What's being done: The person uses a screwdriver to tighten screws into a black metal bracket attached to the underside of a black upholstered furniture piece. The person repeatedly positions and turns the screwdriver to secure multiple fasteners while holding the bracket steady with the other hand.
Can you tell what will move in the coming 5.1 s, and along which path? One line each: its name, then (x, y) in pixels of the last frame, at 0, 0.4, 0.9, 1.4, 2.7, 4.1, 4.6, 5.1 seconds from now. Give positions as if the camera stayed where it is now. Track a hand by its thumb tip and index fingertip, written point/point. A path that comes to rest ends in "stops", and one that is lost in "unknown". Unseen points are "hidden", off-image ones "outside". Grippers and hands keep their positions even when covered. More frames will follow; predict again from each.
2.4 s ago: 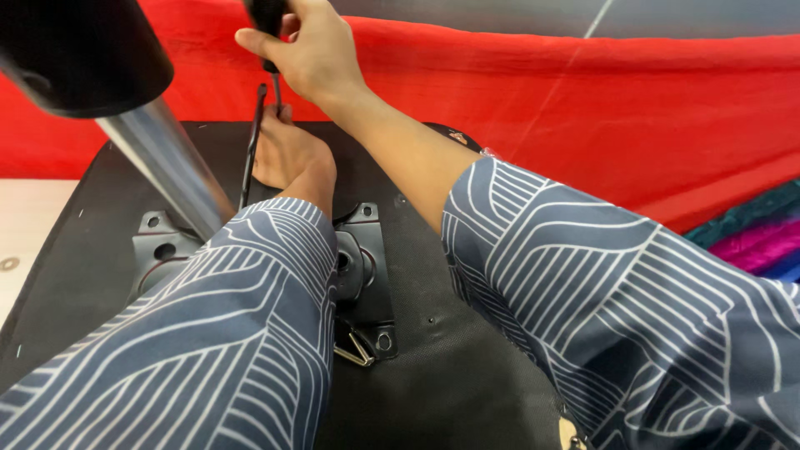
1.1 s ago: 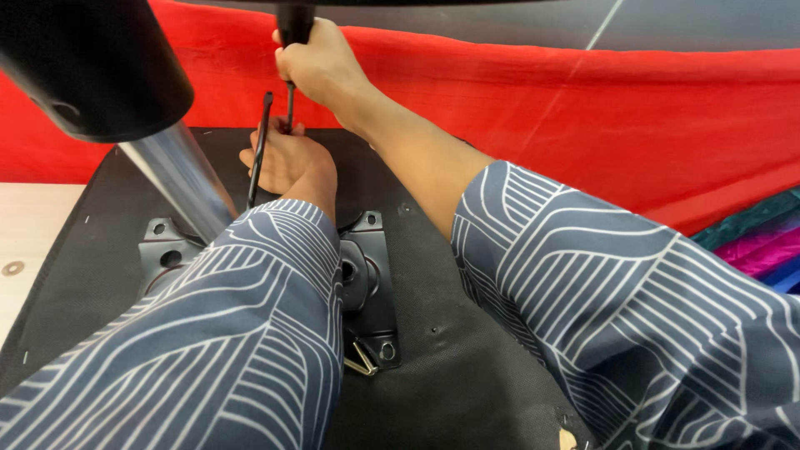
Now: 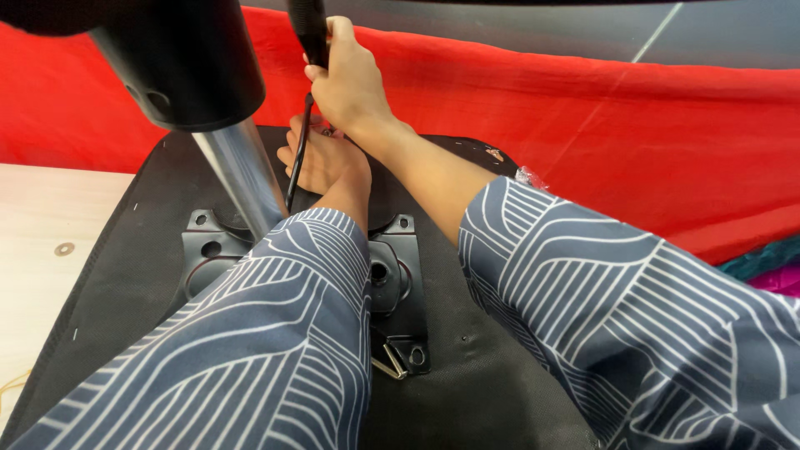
black-handled screwdriver: (318, 60) (433, 83) (551, 130) (488, 86) (469, 78) (439, 80) (447, 91) (477, 91)
silver screw: (329, 131) (379, 163) (450, 208) stops
left hand: (342, 132)/(321, 128) (394, 154)/(377, 146) (440, 208)/(440, 198) (456, 198)/(423, 163) (420, 236)/(408, 203) (450, 55)/(455, 3) (467, 68)/(449, 24) (497, 48)/(507, 30)
right hand: (311, 64)/(317, 33) (414, 78)/(438, 66) (546, 120)/(557, 116) (476, 87)/(494, 68) (451, 86)/(474, 64) (425, 93)/(443, 78) (437, 107)/(450, 72) (451, 89)/(469, 76)

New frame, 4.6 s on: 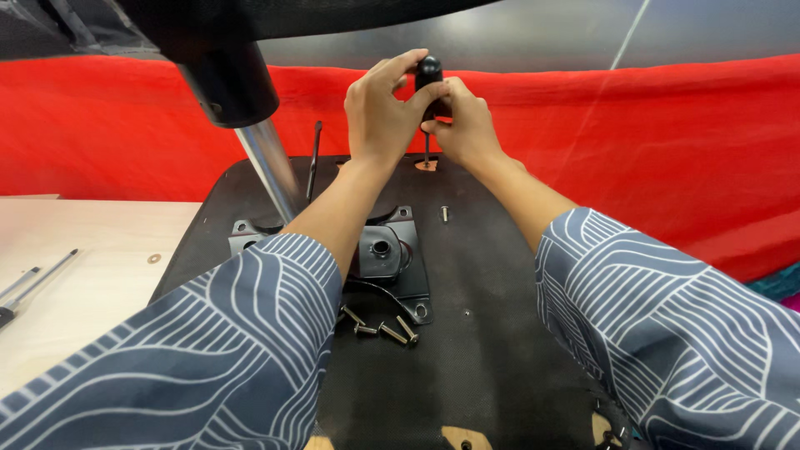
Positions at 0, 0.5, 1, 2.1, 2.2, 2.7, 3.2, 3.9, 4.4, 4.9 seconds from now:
black-handled screwdriver: (429, 105) (454, 102) (460, 97) (436, 91) (444, 90) (431, 86) (426, 94) (417, 96) (414, 104) (430, 88)
left hand: (440, 83)/(421, 49) (462, 65)/(469, 49) (469, 60)/(480, 48) (450, 63)/(433, 47) (445, 58)/(435, 47) (453, 67)/(443, 41) (435, 67)/(430, 41) (433, 60)/(419, 47) (427, 68)/(415, 63) (458, 55)/(428, 49)
right hand: (424, 120)/(432, 90) (434, 104)/(449, 91) (437, 97)/(443, 89) (431, 89)/(440, 83) (429, 95)/(436, 73) (432, 99)/(437, 81) (409, 106)/(416, 88) (406, 104)/(421, 91) (404, 115)/(418, 100) (415, 84)/(433, 85)

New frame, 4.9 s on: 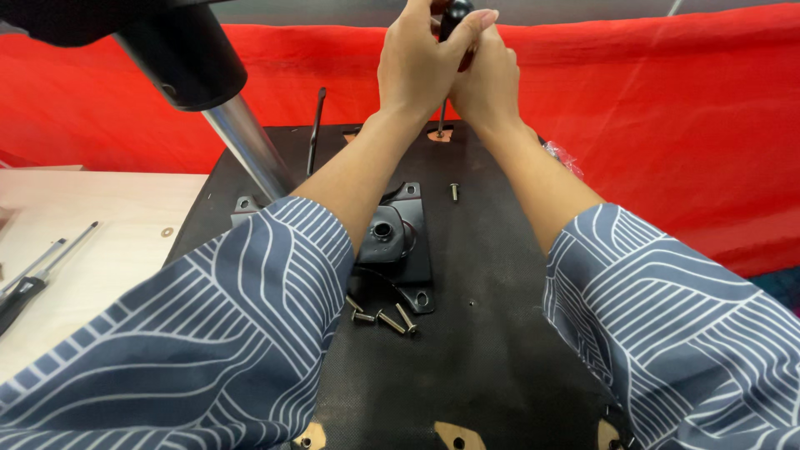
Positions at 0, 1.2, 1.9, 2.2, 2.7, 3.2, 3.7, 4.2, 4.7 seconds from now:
black-handled screwdriver: (455, 56) (441, 71) (442, 67) (436, 68) (440, 66) (437, 63) (444, 66) (464, 67) (468, 73)
left hand: (486, 17)/(453, 11) (446, 23)/outside (444, 32)/(444, 2) (447, 36)/(434, 9) (450, 21)/outside (431, 25)/outside (469, 42)/(428, 21) (471, 35)/(472, 3) (468, 47)/(480, 14)
right hand: (439, 53)/(460, 53) (434, 83)/(441, 56) (426, 79)/(437, 57) (420, 77)/(431, 56) (427, 67)/(438, 51) (426, 68)/(431, 49) (432, 68)/(447, 53) (450, 74)/(462, 56) (446, 77)/(461, 62)

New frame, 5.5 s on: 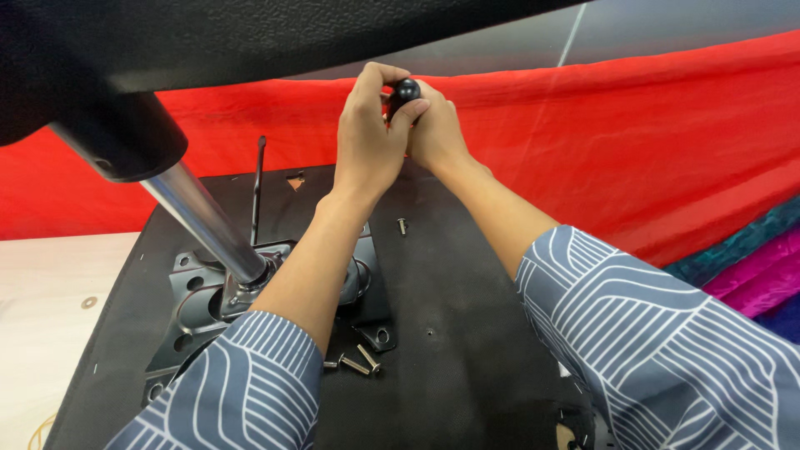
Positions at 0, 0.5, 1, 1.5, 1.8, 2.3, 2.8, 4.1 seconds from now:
black-handled screwdriver: (401, 110) (411, 120) (421, 105) (412, 97) (397, 102) (401, 101) (392, 96) (392, 104)
left hand: (421, 97)/(403, 75) (408, 101)/(418, 87) (356, 115)/(355, 92) (385, 202)/(372, 170) (386, 203)/(376, 173) (385, 176)/(356, 132) (375, 59)/(370, 18) (416, 81)/(402, 64)
right hand: (393, 106)/(391, 100) (396, 109)/(402, 115) (401, 108)/(424, 93) (393, 95)/(416, 81) (382, 106)/(401, 85) (385, 103)/(402, 86) (373, 105)/(386, 80) (381, 102)/(395, 94)

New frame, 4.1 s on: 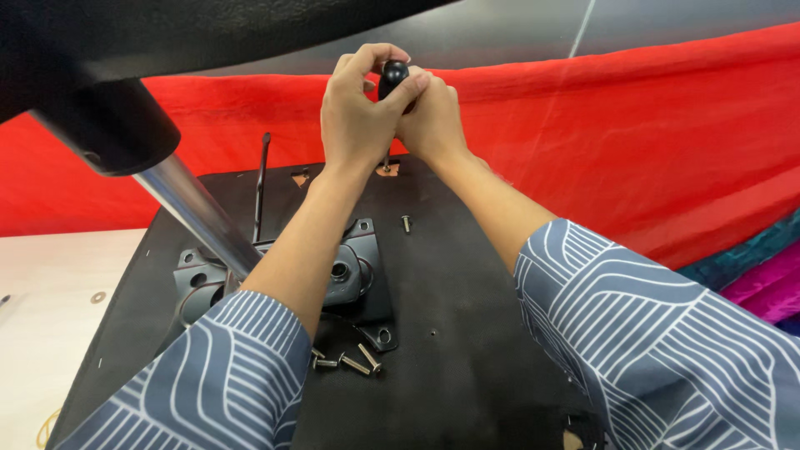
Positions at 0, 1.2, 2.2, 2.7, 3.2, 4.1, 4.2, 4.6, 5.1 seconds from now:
black-handled screwdriver: (392, 103) (402, 105) (397, 92) (396, 100) (406, 104) (378, 99) (388, 95) (383, 97) (376, 91)
left hand: (415, 78)/(401, 62) (398, 198)/(373, 166) (401, 196)/(378, 168) (402, 197)/(373, 163) (399, 197)/(378, 163) (399, 193)/(375, 161) (399, 193)/(374, 161) (400, 190)/(375, 158) (388, 194)/(375, 159)
right hand: (382, 101)/(396, 93) (381, 112)/(407, 87) (386, 95)/(395, 80) (383, 104)/(398, 82) (387, 101)/(400, 95) (374, 102)/(384, 85) (378, 98)/(387, 76) (357, 97)/(376, 102) (362, 91)/(367, 89)

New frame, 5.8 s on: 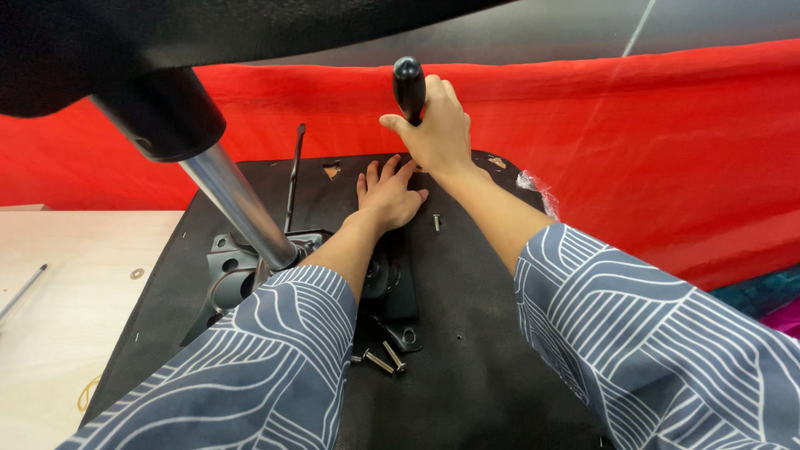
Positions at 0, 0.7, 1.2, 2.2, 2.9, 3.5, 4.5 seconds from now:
black-handled screwdriver: (412, 110) (410, 98) (434, 89) (415, 93) (409, 91) (413, 93) (405, 88)
right hand: (385, 120)/(416, 102) (404, 104)/(412, 87) (420, 89)/(443, 76) (392, 92)/(409, 81) (393, 88)/(401, 76) (396, 85)/(407, 86) (375, 81)/(401, 94)

